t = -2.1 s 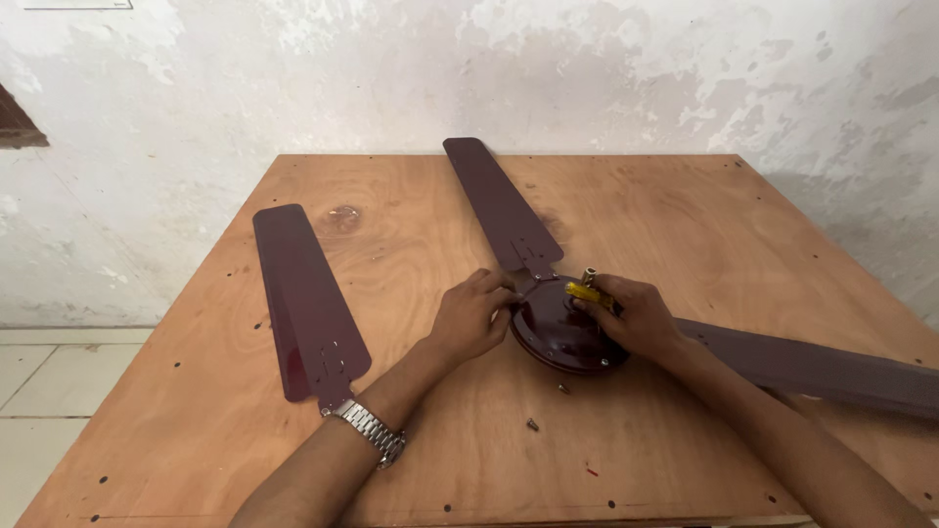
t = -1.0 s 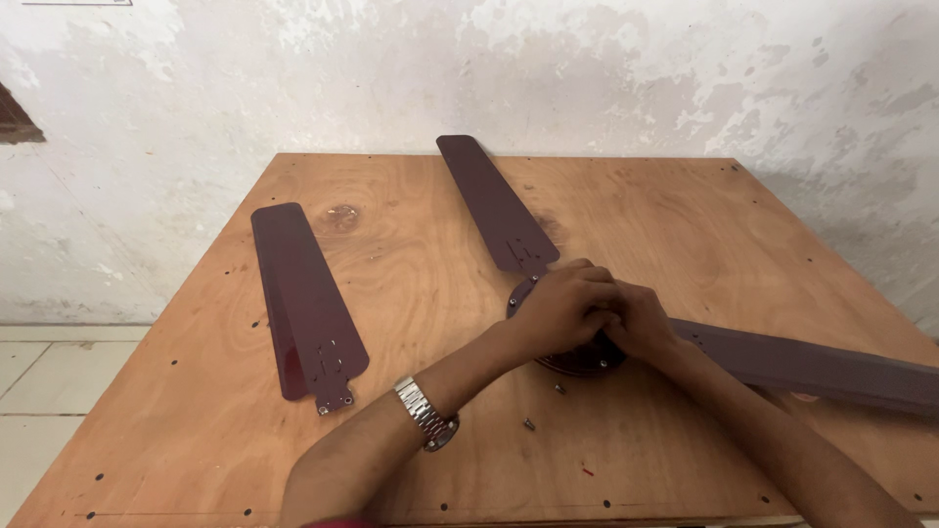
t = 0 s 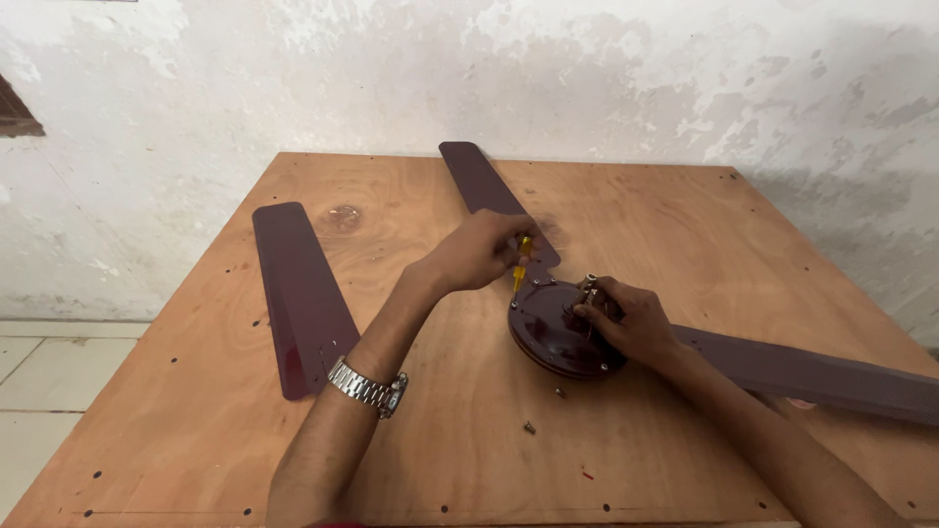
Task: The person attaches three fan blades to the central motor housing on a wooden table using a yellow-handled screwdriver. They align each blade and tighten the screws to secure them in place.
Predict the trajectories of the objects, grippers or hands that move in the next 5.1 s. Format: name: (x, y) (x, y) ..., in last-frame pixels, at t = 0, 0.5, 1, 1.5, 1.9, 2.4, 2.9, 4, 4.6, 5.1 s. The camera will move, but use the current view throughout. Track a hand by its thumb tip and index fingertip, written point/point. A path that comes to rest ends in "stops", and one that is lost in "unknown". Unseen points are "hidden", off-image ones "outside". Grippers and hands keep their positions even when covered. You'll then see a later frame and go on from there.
yellow-handled screwdriver: (521, 267) (523, 267) (516, 266) (510, 272) (529, 267) (526, 248) (504, 262) (557, 274) (521, 263) (520, 268)
left hand: (517, 253)/(536, 243) (522, 256)/(541, 244) (502, 257)/(536, 249) (484, 259)/(527, 253) (544, 267)/(540, 242) (543, 245)/(545, 233) (531, 247)/(528, 266) (558, 289)/(550, 279) (533, 279)/(514, 280) (513, 295)/(516, 283)
right hand: (578, 309)/(585, 284) (578, 311)/(588, 288) (578, 312)/(585, 287) (578, 311)/(586, 288) (578, 312)/(586, 289) (579, 312)/(587, 289) (578, 312)/(589, 289) (581, 268)/(600, 239) (513, 266)/(531, 245) (522, 258)/(521, 232)

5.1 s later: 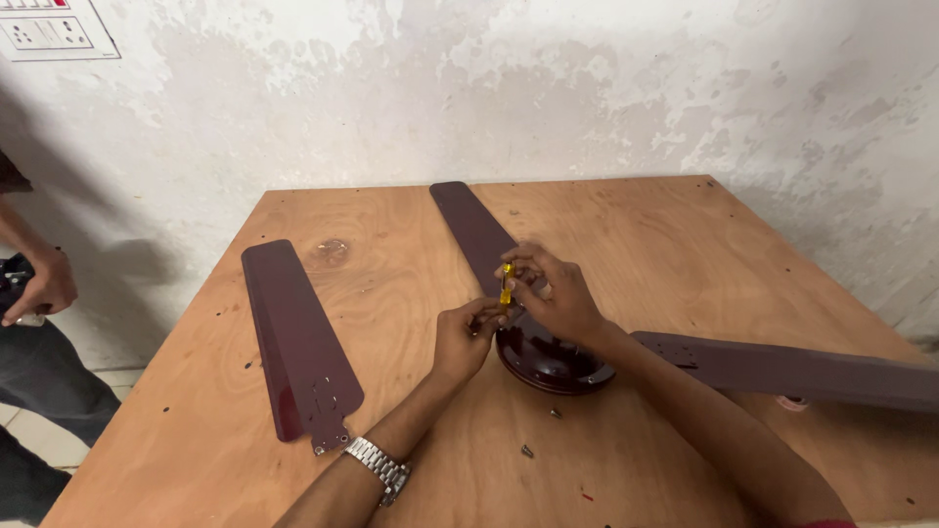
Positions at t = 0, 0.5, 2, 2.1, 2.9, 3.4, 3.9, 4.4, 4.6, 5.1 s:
left hand: (503, 317)/(505, 305) (504, 322)/(501, 307) (507, 326)/(499, 315) (507, 326)/(497, 315) (506, 327)/(498, 314) (508, 326)/(498, 315) (501, 303)/(503, 290) (505, 296)/(501, 283) (505, 298)/(504, 274) (509, 297)/(506, 282)

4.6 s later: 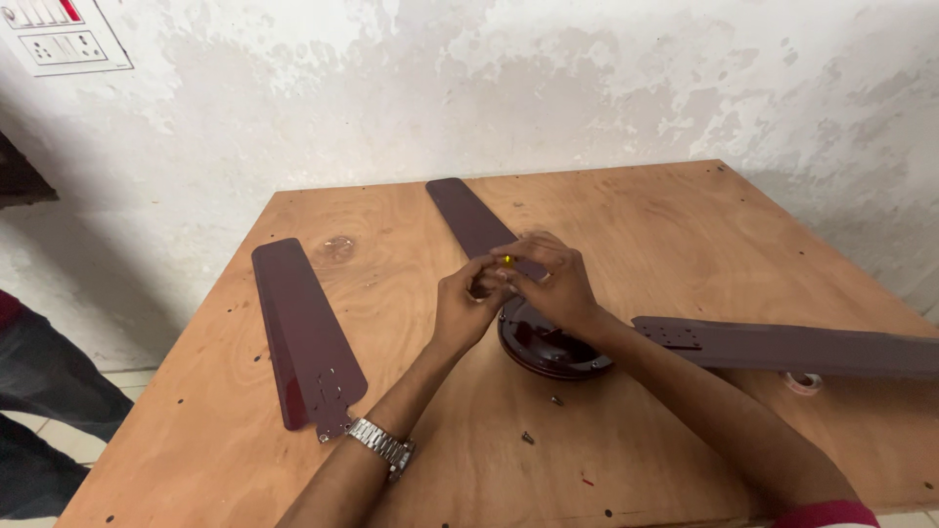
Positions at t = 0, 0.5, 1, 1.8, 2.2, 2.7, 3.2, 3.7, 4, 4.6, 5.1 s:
yellow-handled screwdriver: (508, 265) (510, 263) (508, 269) (506, 271) (521, 259) (562, 295) (513, 284) (516, 283) (515, 280) stops
left hand: (506, 287)/(504, 263) (509, 285)/(506, 271) (511, 289)/(508, 275) (504, 288)/(510, 275) (494, 316)/(502, 307) (508, 316)/(499, 311) (498, 321)/(510, 304) (497, 323)/(510, 307) (511, 304)/(516, 273) (517, 301)/(515, 288) (508, 311)/(514, 290)
right hand: (500, 273)/(494, 248) (503, 271)/(496, 239) (511, 269)/(498, 251) (495, 282)/(509, 252) (509, 253)/(526, 237) (551, 293)/(564, 268) (519, 282)/(506, 251) (524, 280)/(507, 248) (518, 275)/(504, 255) (515, 269)/(499, 225) (518, 271)/(504, 218)

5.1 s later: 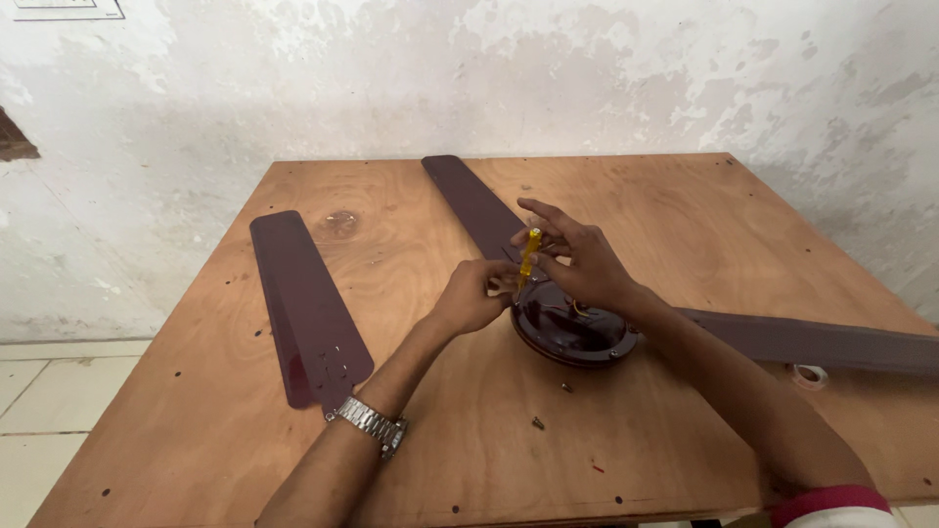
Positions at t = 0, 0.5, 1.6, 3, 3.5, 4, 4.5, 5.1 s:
yellow-handled screwdriver: (528, 260) (556, 234) (620, 360) hidden hidden (648, 386) (689, 361) hidden
small metal screw: (514, 299) (513, 300) (492, 364) hidden (557, 451) stops
small metal screw: (538, 422) (538, 422) (538, 422) (538, 422) (538, 422) (538, 422) (557, 447) (553, 415)
left hand: (518, 296)/(525, 275) (513, 308)/(517, 298) (482, 364)/(487, 364) (565, 461)/(561, 447) (455, 379)/(464, 347) (534, 447)/(542, 429) (543, 460)/(559, 448) (537, 417)/(548, 408)
right hand: (534, 255)/(523, 200) (563, 230)/(561, 175) (627, 371)/(622, 337) (605, 443)/(580, 438) (594, 429)/(580, 419) (567, 476)/(568, 439) (598, 401)/(599, 386) (612, 366)/(606, 350)

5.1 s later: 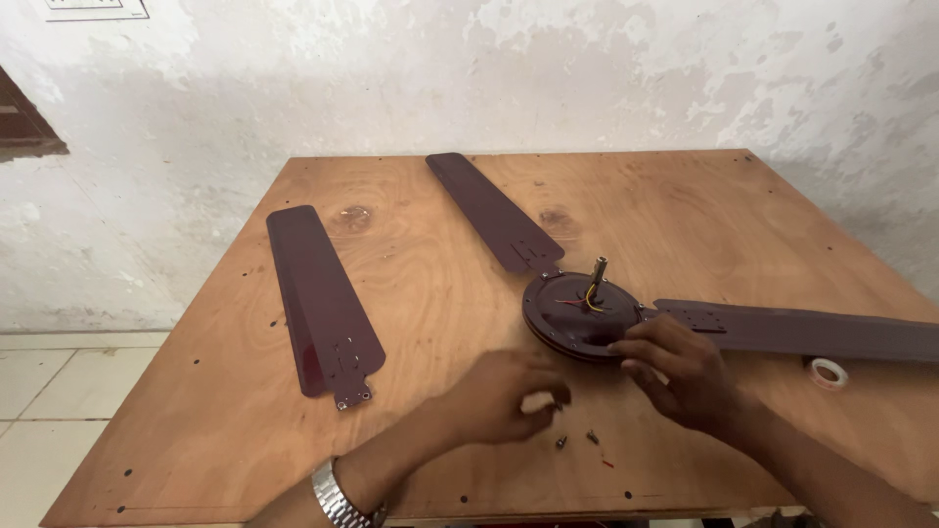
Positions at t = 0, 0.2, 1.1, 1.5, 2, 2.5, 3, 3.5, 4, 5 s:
yellow-handled screwdriver: hidden hidden hidden (563, 269) (552, 266) (552, 274) (549, 273) (548, 280) (537, 278) (527, 275)
small metal screw: (559, 408) (553, 391) (532, 327) (526, 308) (535, 316) stops
left hand: (545, 413)/(556, 404) (532, 350)/(541, 346) (515, 302)/(531, 303) (516, 312)/(525, 306) (527, 313)/(534, 308) (528, 316)/(535, 311) (525, 316)/(533, 310) (547, 308)/(540, 296) (539, 304)/(536, 299) (537, 300)/(523, 306)
right hand: (622, 363)/(616, 348) (631, 347)/(625, 333) (638, 308)/(613, 290) (569, 270)/(556, 249) (560, 249)/(546, 231) (554, 259)/(539, 243) (545, 262)/(547, 239) (523, 270)/(565, 261) (543, 265)/(526, 250) (541, 268)/(517, 239)

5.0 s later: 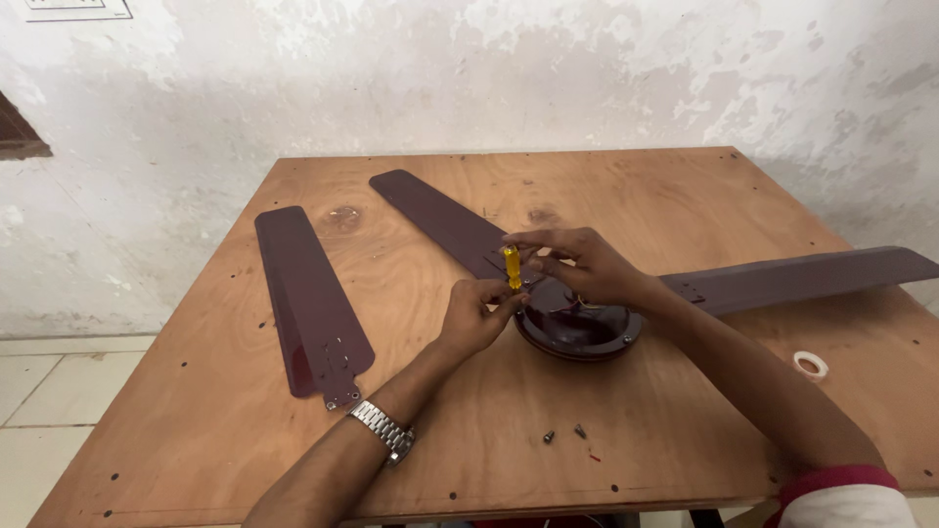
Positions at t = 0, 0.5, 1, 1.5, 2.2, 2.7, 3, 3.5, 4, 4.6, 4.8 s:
yellow-handled screwdriver: (514, 271) (520, 275) (519, 279) (516, 281) (516, 282) (515, 282) (515, 283) (517, 275) (577, 301) (626, 272) (611, 278)
left hand: (525, 296)/(512, 303) (526, 300)/(519, 300) (525, 302)/(520, 301) (524, 303)/(520, 301) (525, 305)/(521, 306) (524, 306)/(522, 305) (523, 305)/(523, 299) (520, 298)/(520, 289) (488, 306)/(503, 295) (302, 380)/(363, 316) (295, 384)/(360, 312)
right hand: (527, 264)/(504, 236) (526, 266)/(508, 250) (523, 269)/(509, 253) (516, 274)/(502, 258) (519, 272)/(502, 265) (515, 276)/(504, 257) (512, 276)/(507, 260) (511, 267)/(512, 250) (578, 313)/(568, 300) (605, 280)/(598, 252) (590, 288)/(585, 285)

